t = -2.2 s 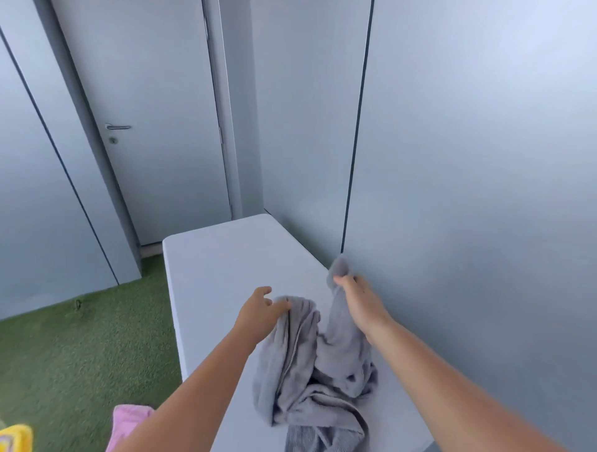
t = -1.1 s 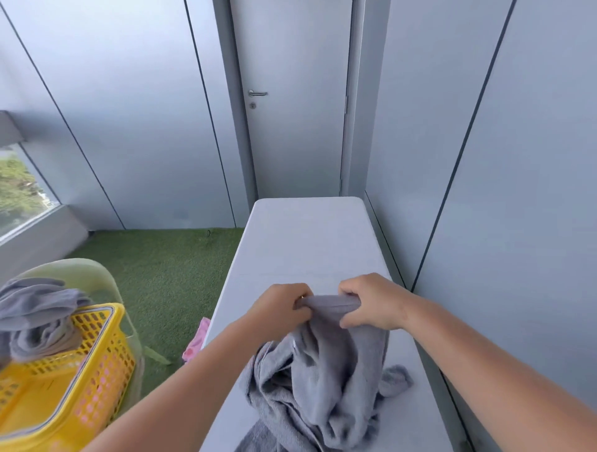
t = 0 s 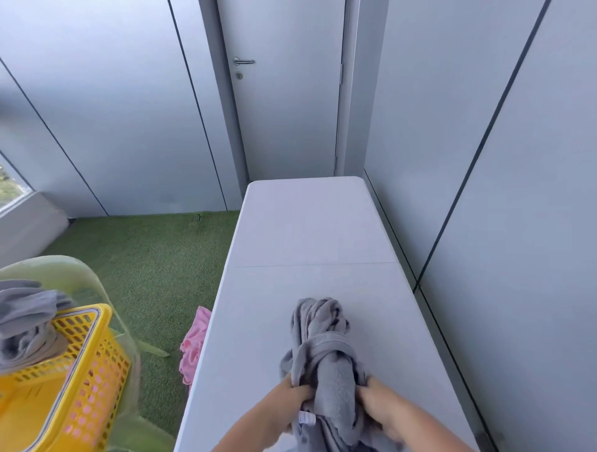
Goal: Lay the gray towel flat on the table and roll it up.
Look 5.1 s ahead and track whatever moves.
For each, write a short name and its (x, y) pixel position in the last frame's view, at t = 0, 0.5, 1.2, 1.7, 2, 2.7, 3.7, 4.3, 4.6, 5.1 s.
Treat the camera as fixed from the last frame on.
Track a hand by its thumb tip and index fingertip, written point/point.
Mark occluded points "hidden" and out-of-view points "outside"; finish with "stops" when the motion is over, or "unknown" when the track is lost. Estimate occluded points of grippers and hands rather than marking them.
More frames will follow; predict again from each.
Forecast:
large gray towel: (328, 377) (333, 235) (315, 199) (319, 256) (320, 282) (320, 311) (317, 299) stops
left hand: (313, 401)/(316, 389) (271, 201)/(276, 197) (189, 219)/(205, 208) (196, 358)/(193, 351) (169, 449)/(168, 446) outside outside/(240, 421) (226, 384)/(222, 359) (317, 353)/(317, 327) (210, 396)/(203, 374)
right hand: (346, 410)/(344, 396) (392, 187)/(390, 186) (443, 207)/(432, 205) (450, 352)/(451, 343) outside outside outside/(401, 421) (416, 393)/(421, 373) (334, 359)/(338, 329) (418, 391)/(424, 371)

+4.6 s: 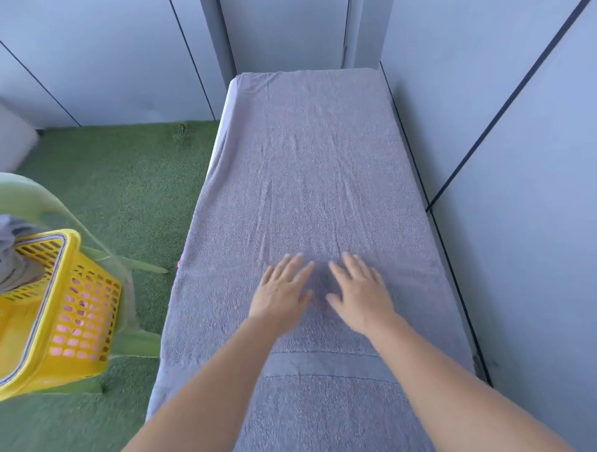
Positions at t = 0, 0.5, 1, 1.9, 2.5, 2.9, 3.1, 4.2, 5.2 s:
left hand: (310, 287)/(311, 259) (190, 332)/(183, 307) (285, 260)/(284, 235) (242, 232)/(238, 212) (295, 296)/(299, 274) (187, 360)/(187, 332) (285, 446)/(283, 398) (149, 415)/(153, 394) (166, 406)/(167, 394)
right hand: (329, 293)/(335, 261) (420, 329)/(429, 306) (326, 270)/(328, 242) (371, 229)/(376, 209) (329, 301)/(326, 274) (437, 350)/(443, 323) (353, 427)/(355, 385) (499, 412)/(496, 404) (477, 389)/(479, 396)

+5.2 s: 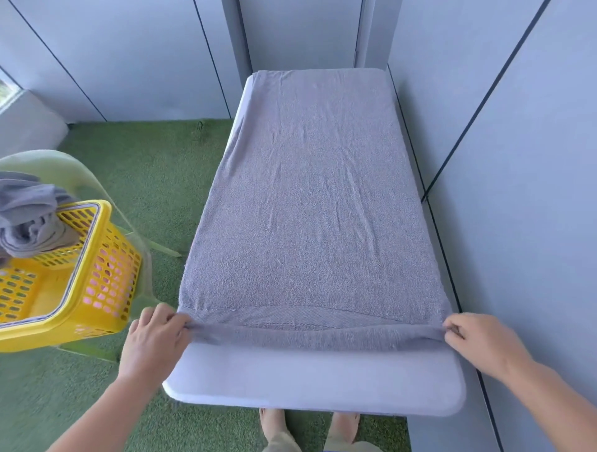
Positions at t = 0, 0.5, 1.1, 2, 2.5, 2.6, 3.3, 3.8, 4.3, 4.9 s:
left hand: (184, 333)/(184, 328) (179, 345)/(189, 316) (173, 325)/(173, 333) (184, 321)/(189, 319) (180, 318)/(184, 327) (184, 314)/(187, 320) (187, 306)/(189, 308) (189, 293)/(193, 290) (186, 306)/(188, 310) (197, 299)/(202, 281)
right hand: (451, 334)/(452, 339) (456, 355)/(442, 322) (448, 324)/(453, 337) (436, 341)/(427, 317) (433, 315)/(447, 329) (431, 306)/(444, 320) (431, 317)/(431, 322) (439, 309)/(428, 299) (429, 311)/(436, 317) (430, 301)/(420, 296)

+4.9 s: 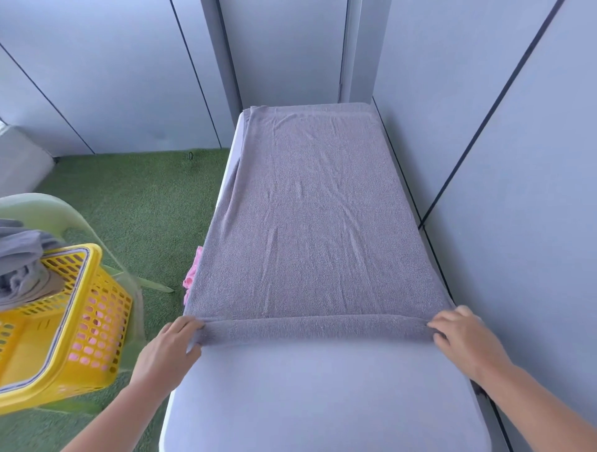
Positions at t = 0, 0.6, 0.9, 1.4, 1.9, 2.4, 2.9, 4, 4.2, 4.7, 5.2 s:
large gray towel: (312, 228) (314, 229) (314, 229) (313, 230) (314, 235) (314, 231) (314, 237) (314, 236) (315, 237) (313, 243) (314, 243)
left hand: (196, 353)/(202, 332) (186, 345)/(198, 331) (194, 349)/(195, 344) (183, 348)/(195, 334) (195, 351)/(195, 353) (201, 349)/(210, 326) (196, 335)/(204, 329) (203, 338)/(208, 323) (203, 339)/(208, 325) (196, 326)/(204, 316) (201, 343)/(200, 338)
right hand: (442, 342)/(432, 337) (451, 345)/(438, 335) (444, 352)/(439, 348) (451, 340)/(439, 330) (442, 345)/(444, 352) (445, 347)/(431, 326) (444, 334)/(430, 324) (440, 343)/(429, 321) (436, 342)/(430, 334) (437, 325)/(426, 320) (429, 334)/(435, 339)

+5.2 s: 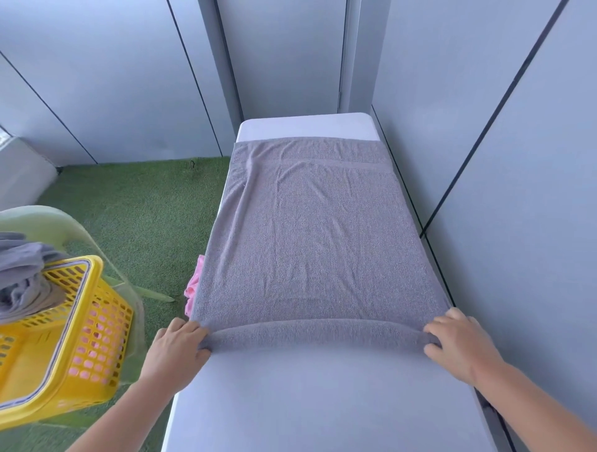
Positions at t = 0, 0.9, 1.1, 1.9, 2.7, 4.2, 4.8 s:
large gray towel: (315, 254) (316, 259) (316, 273) (317, 274) stops
left hand: (202, 358)/(200, 353) (202, 357)/(199, 357) (203, 359)/(195, 361) (198, 356)/(194, 363) (212, 355)/(202, 357) (214, 347)/(211, 348) (221, 346)/(225, 325)
right hand: (433, 347)/(440, 352) (431, 345)/(428, 345) (435, 345)/(434, 356) (435, 345)/(435, 354) (430, 338)/(433, 346) (424, 335)/(433, 344) (429, 337)/(420, 322)

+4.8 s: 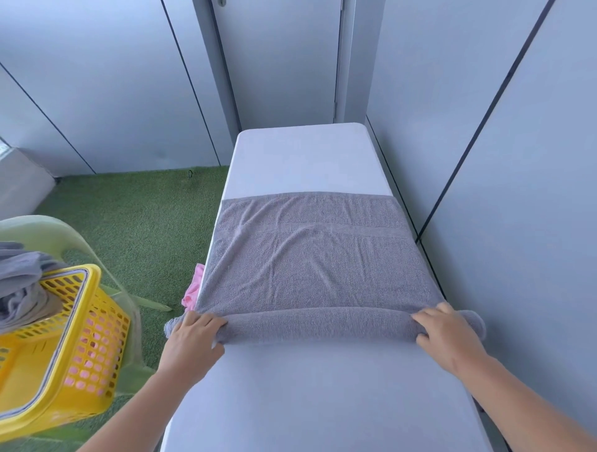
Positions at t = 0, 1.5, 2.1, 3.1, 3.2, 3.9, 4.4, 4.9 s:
large gray towel: (317, 281) (321, 290) (321, 295) (323, 295) (323, 296) (323, 301) (325, 310) (327, 305)
left hand: (219, 352)/(222, 331) (221, 348)/(226, 328) (212, 333)/(223, 322) (218, 350)/(226, 321) (218, 348)/(224, 326) (223, 345)/(228, 318) (222, 319)/(226, 316) (234, 326)/(233, 319)
right hand: (425, 341)/(416, 327) (425, 345)/(412, 321) (426, 331)/(418, 323) (426, 350)/(414, 323) (426, 344)/(417, 326) (431, 352)/(419, 320) (427, 321)/(415, 311) (417, 319)/(417, 321)

